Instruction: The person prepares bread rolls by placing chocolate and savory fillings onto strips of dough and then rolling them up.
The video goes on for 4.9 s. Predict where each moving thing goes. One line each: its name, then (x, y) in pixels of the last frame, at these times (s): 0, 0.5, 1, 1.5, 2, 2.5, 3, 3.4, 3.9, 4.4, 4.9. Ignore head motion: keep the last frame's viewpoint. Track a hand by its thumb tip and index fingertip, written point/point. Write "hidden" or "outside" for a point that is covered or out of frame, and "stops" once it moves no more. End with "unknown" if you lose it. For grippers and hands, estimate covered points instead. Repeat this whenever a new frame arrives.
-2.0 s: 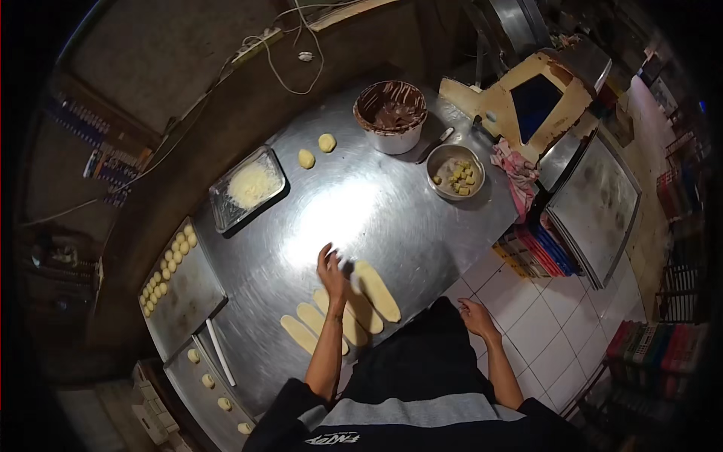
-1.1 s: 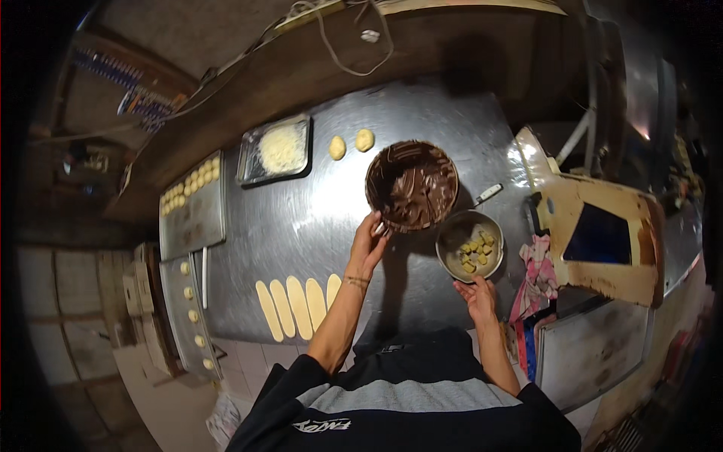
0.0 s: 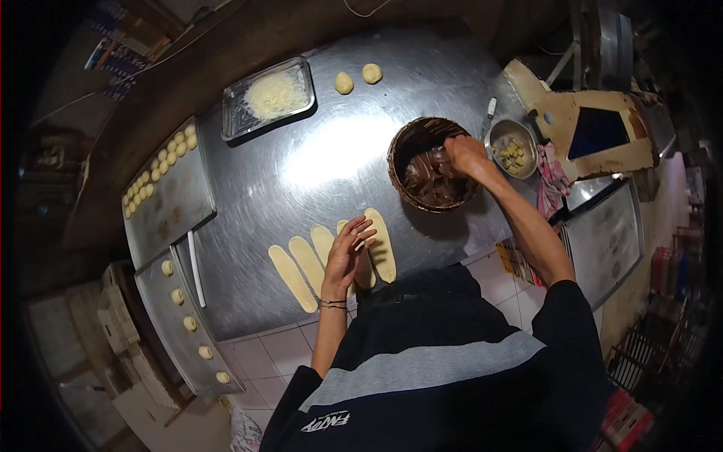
chocolate-coated metal spoon: (438, 162) (438, 182) (395, 215) (365, 228) (358, 263) (339, 248) (360, 170) (396, 193) (374, 202) (368, 171) (368, 237)
left hand: (355, 230)/(364, 219) (364, 203)/(381, 199) (347, 228)/(373, 225) (316, 285)/(332, 272) (318, 309)/(320, 300) (307, 273)/(305, 271) (264, 302)/(258, 300) (327, 215)/(347, 210) (330, 221)/(348, 222) (295, 252)/(310, 241) (294, 283)/(289, 281)
right hand: (452, 153)/(452, 154) (445, 174)/(451, 176) (414, 213)/(418, 212) (397, 226)/(397, 229) (370, 254)/(382, 248) (349, 236)/(354, 232) (398, 171)/(393, 169) (413, 188)/(413, 192) (395, 205)/(395, 204) (396, 190)/(393, 185) (388, 224)/(389, 222)

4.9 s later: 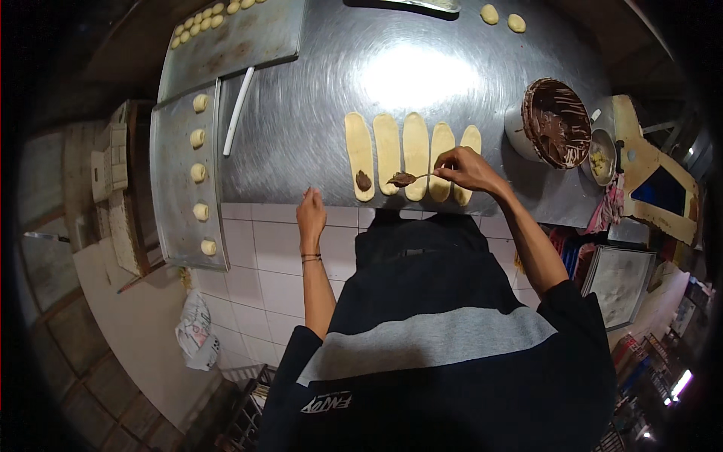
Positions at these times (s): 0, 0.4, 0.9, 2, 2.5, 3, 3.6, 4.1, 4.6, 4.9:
chocolate-coated metal spoon: (413, 177) (413, 163) (433, 100) (426, 133) (459, 99) (428, 166) (402, 153) (465, 67) (431, 105) (424, 101)
left hand: (317, 192)/(311, 188) (341, 178)/(326, 175) (288, 177)/(286, 174) (368, 120)/(390, 130) (334, 120)/(358, 117) (292, 172)/(304, 162) (301, 172)/(311, 163) (322, 124)/(337, 117) (363, 94)/(392, 99) (363, 98)/(389, 108)
right hand: (439, 174)/(439, 173) (430, 153)/(434, 147) (454, 121)/(454, 119) (441, 156)/(439, 153) (470, 130)/(467, 121) (446, 168)/(449, 172) (417, 149)/(424, 146) (488, 94)/(484, 89) (436, 118)/(440, 121) (430, 120)/(428, 120)

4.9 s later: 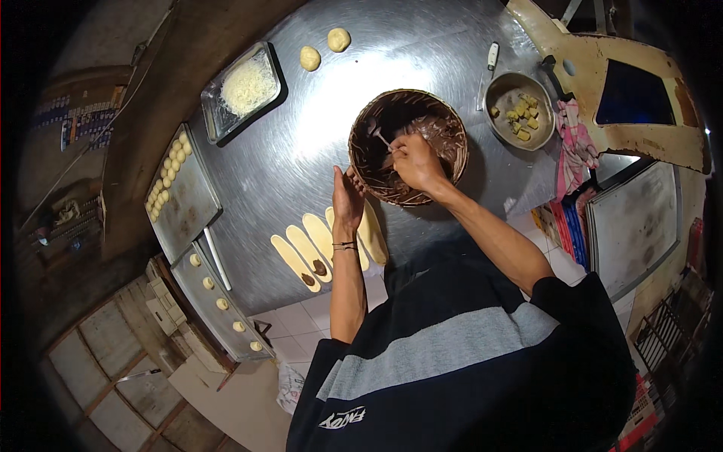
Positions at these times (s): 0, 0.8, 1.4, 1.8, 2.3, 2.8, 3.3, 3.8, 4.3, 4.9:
chocolate-coated metal spoon: (382, 138) (431, 98) (465, 76) (463, 57) (459, 48) (417, 120) (413, 188) (414, 186) (373, 139) (399, 133)
left hand: (333, 166)/(361, 157) (309, 235)/(324, 213) (306, 227)/(320, 205) (303, 239)/(314, 217) (304, 239)/(314, 216) unknown
right hand: (396, 152)/(396, 151) (452, 116)/(446, 110) (479, 91)/(473, 87) (478, 78)/(466, 74) (478, 76)/(463, 72) (443, 131)/(435, 127) (423, 179)/(434, 174) (419, 172)/(429, 164) (398, 143)/(406, 139) (409, 141)/(411, 140)

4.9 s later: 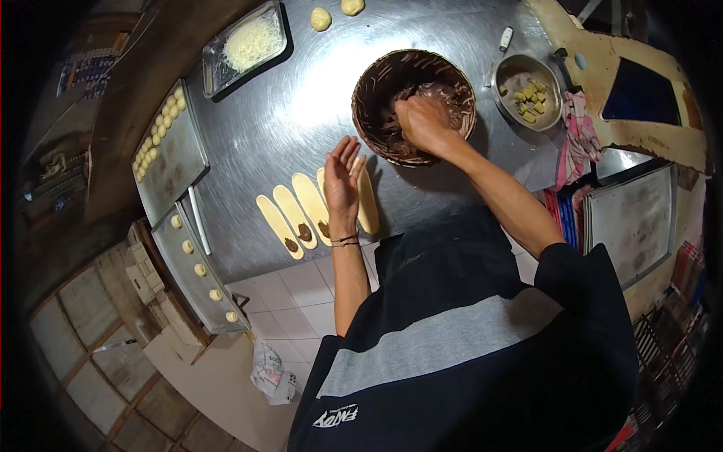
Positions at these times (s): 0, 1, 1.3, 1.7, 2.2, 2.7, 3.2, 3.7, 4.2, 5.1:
white tub of chocolate spread: (413, 108) (413, 108) (413, 108) (413, 108) (413, 108) (413, 108) (413, 108) (413, 108) (413, 108) (407, 12)
chocolate-coated metal spoon: (395, 111) (402, 133) (400, 142) (397, 110) (426, 135) (434, 142) (412, 145) outside hidden hidden
left hand: (327, 153)/(348, 139) (352, 158)/(377, 148) (358, 155)/(381, 148) (332, 191)/(353, 174) (371, 263)/(381, 257) (387, 269)/(389, 266) (361, 254)/(367, 249) (327, 244)/(332, 235) (317, 163)/(332, 149) (379, 94)/(391, 84)
right hand: (405, 119)/(407, 118) (417, 142)/(422, 138) (425, 148)/(423, 146) (421, 132)/(415, 129) (446, 141)/(447, 146) (443, 138)/(461, 138) (419, 136)/(433, 130) (473, 49)/(467, 35) (489, 122)/(489, 107) (531, 180)/(546, 171)

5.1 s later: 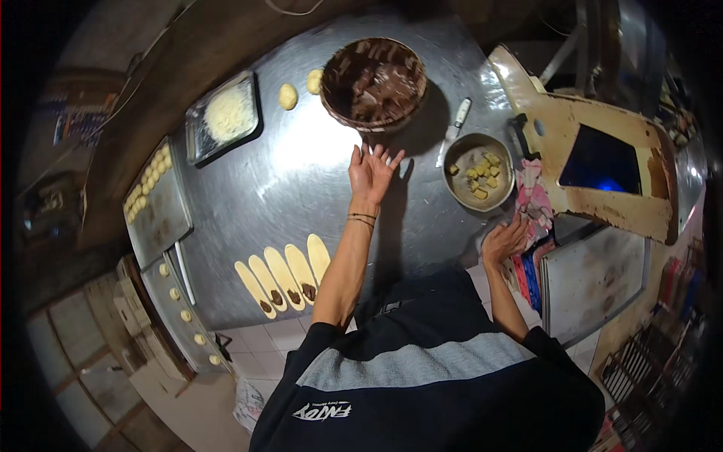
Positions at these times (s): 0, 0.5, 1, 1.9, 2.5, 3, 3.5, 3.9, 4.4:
white tub of chocolate spread: (374, 88) (389, 96) stops
round metal filling bowl: (478, 172) (452, 178) (389, 226) (391, 243) stops
pinch of yellow filling chunks: hidden hidden (406, 214) (364, 237) (350, 250) (367, 248) (364, 249) (354, 262) (347, 271)
left hand: (357, 145)/(369, 134) (418, 183)/(411, 167) (389, 216)/(374, 206) (357, 247)/(359, 236) (322, 279)/(325, 271) (379, 220)/(378, 211) (366, 225)/(366, 218) (348, 245)/(347, 236) (324, 270)/(323, 261)
right hand: (505, 224)/(520, 213) (502, 209)/(516, 198) (423, 190)/(418, 185) (372, 204)/(378, 200) (367, 224)/(367, 218) (394, 212)/(394, 201) (385, 211)/(384, 205) (380, 231)/(372, 223) (418, 195)/(421, 193)

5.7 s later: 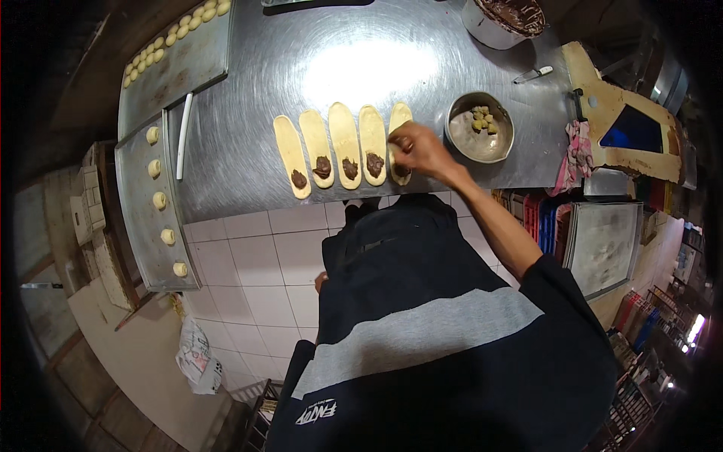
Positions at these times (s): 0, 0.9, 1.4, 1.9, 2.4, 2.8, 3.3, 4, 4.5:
pinch of yellow filling chunks: (400, 144) (384, 160) stops
pinch of yellow filling chunks: hidden (481, 119) (467, 125) (422, 141) (375, 156) (374, 159) (356, 164) stops
pinch of yellow filling chunks: hidden hidden hidden hidden hidden hidden (481, 120) (471, 130) (370, 143)
left hand: (321, 263)/(322, 259) (319, 249)/(320, 244) (314, 244)/(316, 238) (317, 252)/(318, 246) (323, 246)/(322, 241) (335, 255)/(333, 251) (320, 243)/(320, 237) (319, 253)/(318, 246) (333, 245)/(331, 240)
right hand: (402, 152)/(398, 138) (470, 129)/(473, 116) (450, 143)/(445, 129) (412, 154)/(413, 134) (380, 163)/(378, 149) (372, 166)/(370, 155) (481, 125)/(483, 112) (469, 141)/(467, 128) (378, 146)/(369, 134)

